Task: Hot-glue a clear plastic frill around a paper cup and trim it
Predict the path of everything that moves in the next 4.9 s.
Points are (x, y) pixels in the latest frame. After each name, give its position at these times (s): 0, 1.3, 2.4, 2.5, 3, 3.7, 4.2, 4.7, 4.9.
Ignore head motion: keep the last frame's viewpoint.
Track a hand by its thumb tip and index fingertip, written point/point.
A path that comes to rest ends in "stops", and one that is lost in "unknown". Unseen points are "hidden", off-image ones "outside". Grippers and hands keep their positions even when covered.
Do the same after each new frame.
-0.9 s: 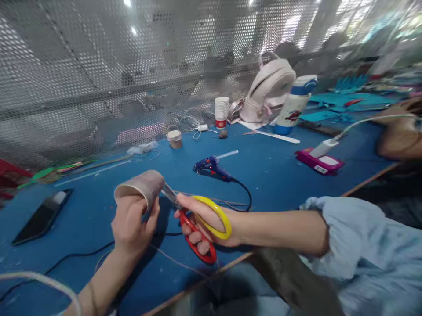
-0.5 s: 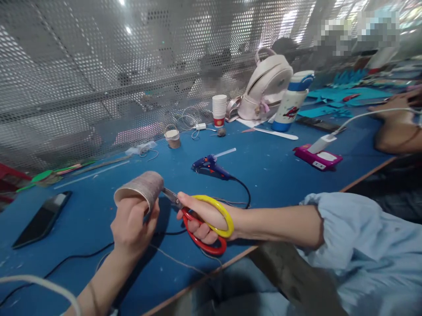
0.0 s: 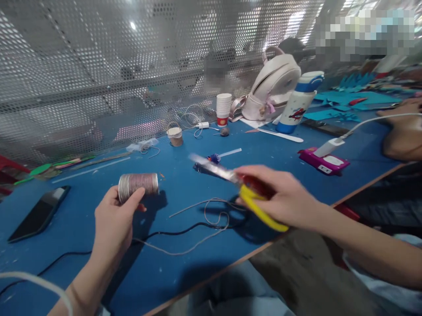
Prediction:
twine-wrapped paper cup: (138, 186) (168, 208) (168, 204) (168, 203) (168, 202) (169, 208) (170, 204) (170, 206) (169, 201)
red and yellow scissors: (244, 189) (259, 168) stops
left hand: (145, 186)/(137, 186) (171, 204)/(170, 201) (171, 208)/(167, 205) (171, 208)/(167, 205) (170, 206)/(167, 204) (173, 206)/(170, 203) (173, 208)/(168, 206) (172, 201)/(169, 196) (175, 204)/(169, 191)
right hand: (238, 196)/(231, 174) (186, 212)/(183, 215) (186, 209)/(190, 211) (186, 209)/(191, 210) (189, 201)/(194, 204) (186, 214)/(186, 215) (192, 209)/(193, 209) (188, 209)/(188, 202) (189, 204)/(189, 197)

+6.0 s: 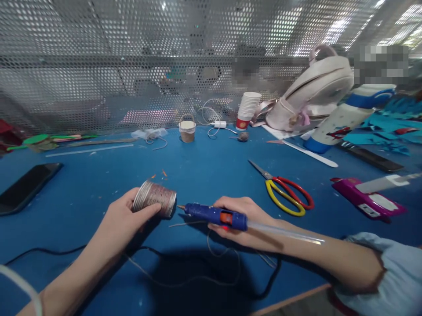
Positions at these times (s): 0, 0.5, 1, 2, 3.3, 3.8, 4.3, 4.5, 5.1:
blue hot glue gun: (214, 216) (213, 218) (215, 223) (216, 232) (219, 232) (219, 231) (222, 221) (225, 227) (221, 228)
left hand: (162, 202)/(155, 199) (164, 204)/(158, 199) (163, 207)/(158, 198) (162, 208)/(158, 200) (163, 211)/(159, 201) (163, 210)/(158, 200) (163, 210)/(158, 201) (162, 207)/(157, 197) (163, 206)/(158, 195)
right hand: (212, 228)/(213, 220) (209, 228)/(210, 222) (211, 234)/(212, 226) (219, 239)/(214, 230) (218, 240)/(217, 232) (217, 240)/(218, 232) (218, 232)/(220, 227) (220, 237)/(221, 229) (218, 241)/(216, 230)

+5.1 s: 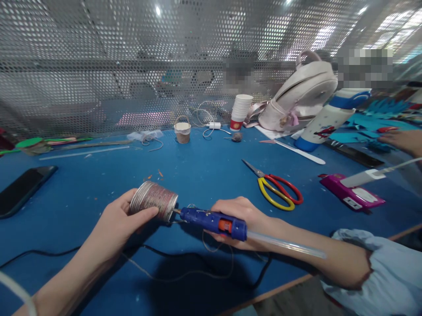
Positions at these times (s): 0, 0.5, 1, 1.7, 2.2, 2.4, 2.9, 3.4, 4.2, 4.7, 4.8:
blue hot glue gun: (214, 222) (216, 223) (214, 220) (215, 221) (215, 220) (216, 213) (215, 213) (214, 218) (214, 211) (217, 205) (217, 207)
right hand: (212, 236)/(211, 226) (212, 237)/(212, 227) (212, 235)/(210, 224) (212, 236)/(210, 225) (212, 233)/(210, 224) (213, 227)/(212, 222) (212, 226)/(211, 219) (211, 232)/(211, 224) (207, 223)/(214, 221) (210, 220)/(220, 218) (209, 222)/(219, 220)

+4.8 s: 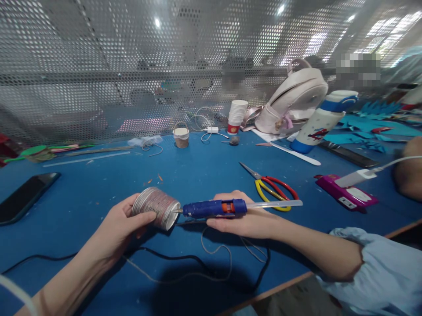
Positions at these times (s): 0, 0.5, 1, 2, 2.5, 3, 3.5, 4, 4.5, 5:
twine-wrapped paper cup: (157, 208) (157, 208) (140, 192) (149, 184) (149, 184) (149, 184) (148, 184) (144, 180) (145, 183) (153, 179)
blue hot glue gun: (214, 209) (214, 208) (215, 192) (211, 169) (212, 153) (218, 158) (225, 164) stops
left hand: (159, 211)/(155, 201) (160, 211)/(155, 199) (149, 207)/(141, 208) (128, 186)/(126, 174) (133, 193)/(135, 181) (137, 196)/(137, 182) (157, 195)/(138, 167) (151, 182)/(132, 158) (148, 183)/(135, 167) (110, 171)/(125, 173)
right hand: (207, 223)/(217, 221) (206, 222)/(216, 221) (208, 204)/(216, 204) (205, 178)/(205, 184) (206, 158)/(209, 154) unknown

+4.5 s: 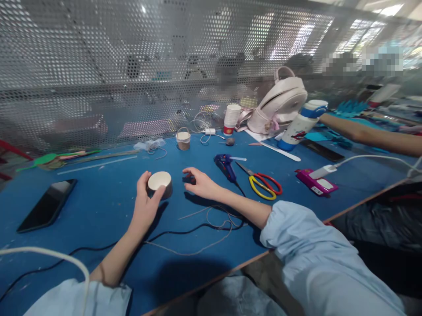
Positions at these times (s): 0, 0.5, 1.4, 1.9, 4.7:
twine-wrapped paper cup: (160, 185) (166, 181) (174, 184) (177, 182) (178, 180)
clear plastic frill: (150, 145) (150, 145) (150, 145) (150, 145) (54, 124)
left hand: (163, 185)/(149, 171) (132, 177)/(141, 178) (141, 178)/(148, 181) (145, 179)/(151, 183) (64, 132)/(45, 120)
right hand: (185, 186)/(181, 173) (164, 177)/(163, 163) (181, 184)/(186, 162) (181, 188)/(184, 160) (175, 193)/(179, 163)

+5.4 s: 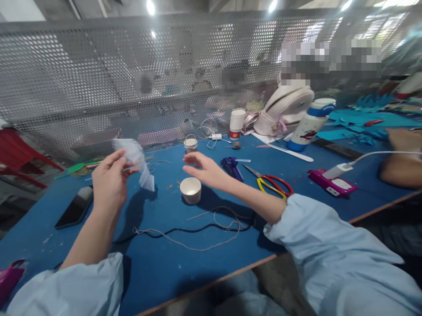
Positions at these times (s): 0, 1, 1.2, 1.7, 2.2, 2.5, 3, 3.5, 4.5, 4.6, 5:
clear plastic frill: (135, 160) (147, 171) (164, 183) (172, 194) (179, 200) (182, 200) (182, 200) (189, 201) (167, 195) (167, 195) (169, 192)
left hand: (130, 158)/(126, 152) (109, 179)/(110, 174) (123, 179)/(126, 173) (179, 184)/(178, 185) (184, 191)/(179, 196) (184, 193)/(179, 199) (186, 192)/(180, 198) (188, 199)/(187, 198) (194, 208)/(195, 214) (194, 209)/(194, 217) (193, 207)/(194, 210)
right hand: (181, 171)/(181, 160) (185, 167)/(184, 165) (183, 170)/(181, 170) (183, 184)/(177, 184) (198, 193)/(198, 190) (198, 197)/(193, 196) (197, 197)/(194, 200) (198, 196)/(195, 198) (206, 193)/(201, 188) (206, 193)/(204, 189) (205, 190)/(203, 187)

